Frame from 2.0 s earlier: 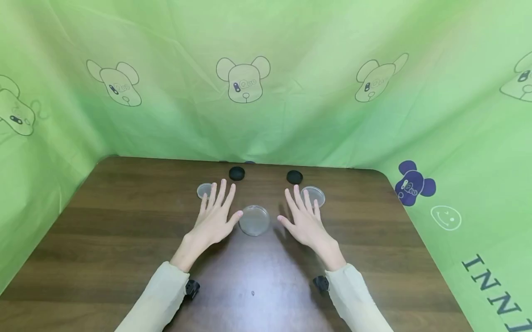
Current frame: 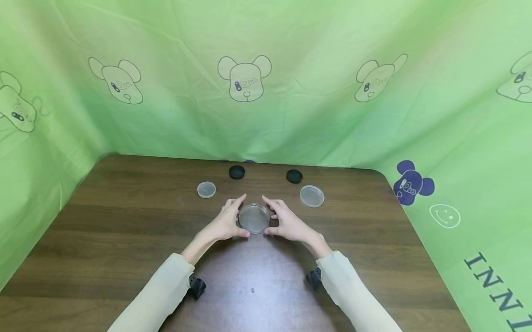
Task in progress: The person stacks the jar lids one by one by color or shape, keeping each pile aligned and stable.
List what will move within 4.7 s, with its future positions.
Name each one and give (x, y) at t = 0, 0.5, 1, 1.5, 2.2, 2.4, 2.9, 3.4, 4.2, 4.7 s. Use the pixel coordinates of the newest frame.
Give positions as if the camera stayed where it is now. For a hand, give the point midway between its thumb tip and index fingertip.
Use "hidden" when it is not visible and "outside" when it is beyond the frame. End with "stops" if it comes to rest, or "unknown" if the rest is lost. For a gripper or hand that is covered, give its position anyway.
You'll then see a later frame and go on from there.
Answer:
large clear lid: (254, 219) (255, 219) (255, 220) (255, 222) (245, 223) (242, 222) (229, 223) stops
left hand: (262, 215) (263, 216) (265, 220) (263, 221) (253, 222) (249, 221) (237, 222) stops
right hand: (278, 214) (276, 215) (276, 218) (274, 219) (264, 220) (261, 219) (249, 220) (242, 219) (246, 221) (249, 220)

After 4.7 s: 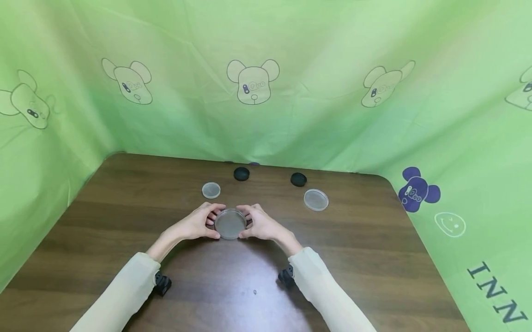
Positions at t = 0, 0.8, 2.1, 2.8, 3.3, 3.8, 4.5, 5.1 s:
left hand: (237, 222) (232, 213) (285, 205) (309, 199) (317, 189) (321, 195) (325, 200) (324, 199)
right hand: (252, 222) (267, 219) (326, 200) (345, 196) (343, 197) (339, 199) (335, 201) (334, 200)

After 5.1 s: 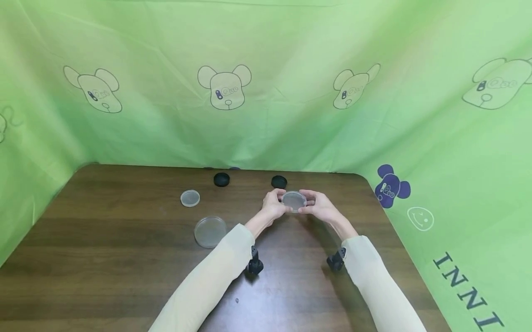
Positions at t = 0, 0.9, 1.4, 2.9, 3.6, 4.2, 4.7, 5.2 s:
medium translucent lid: (294, 200) (292, 201) (285, 204) (266, 213) (248, 217) (228, 221) (218, 225) (210, 228)
left hand: (303, 200) (301, 202) (295, 204) (273, 212) (254, 217) (234, 220) (223, 223) (216, 226)
right hand: (313, 200) (312, 202) (305, 203) (287, 213) (269, 216) (249, 220) (239, 223) (232, 226)

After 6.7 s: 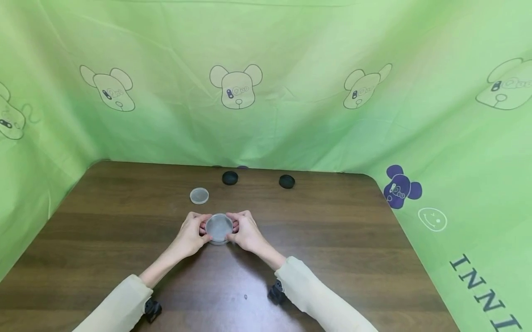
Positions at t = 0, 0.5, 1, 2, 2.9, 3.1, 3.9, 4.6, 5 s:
left hand: (225, 227) (225, 228) (225, 227) (225, 223) (211, 218) (209, 215) (202, 199) (201, 190) (205, 188)
right hand: (241, 226) (241, 227) (240, 226) (243, 220) (254, 203) (254, 201) (240, 197) (231, 192) (225, 191)

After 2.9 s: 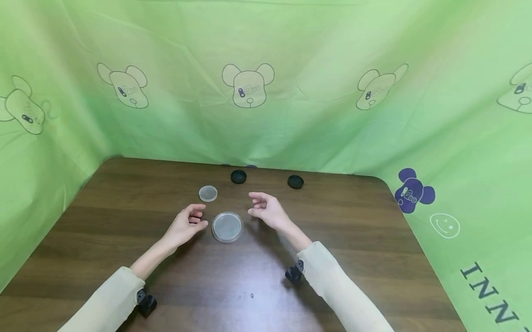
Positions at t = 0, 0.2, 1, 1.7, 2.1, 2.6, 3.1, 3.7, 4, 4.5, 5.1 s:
small translucent lid: (208, 194) (208, 194) (208, 194) (208, 194) (208, 194) (211, 194) (211, 194) (212, 189) (214, 187) (216, 190) (224, 202)
left hand: (219, 216) (217, 213) (211, 196) (210, 188) (214, 186) (220, 186) (219, 188) (223, 190) (224, 189) (227, 193) (235, 204)
right hand: (263, 203) (262, 200) (248, 196) (239, 191) (234, 190) (231, 190) (231, 190) (230, 191) (230, 189) (234, 191) (241, 203)

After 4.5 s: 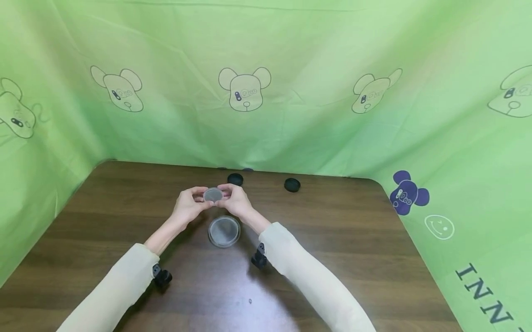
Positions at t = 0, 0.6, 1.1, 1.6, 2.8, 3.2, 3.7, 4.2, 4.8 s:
small translucent lid: (213, 195) (220, 206) (224, 219) (225, 227) stops
left hand: (224, 196) (232, 208) (235, 219) (236, 227) (237, 229) (236, 228) (234, 221) (232, 203) (241, 181)
right hand: (230, 195) (238, 207) (242, 219) (243, 227) (242, 230) (242, 228) (243, 220) (255, 200) (256, 184)

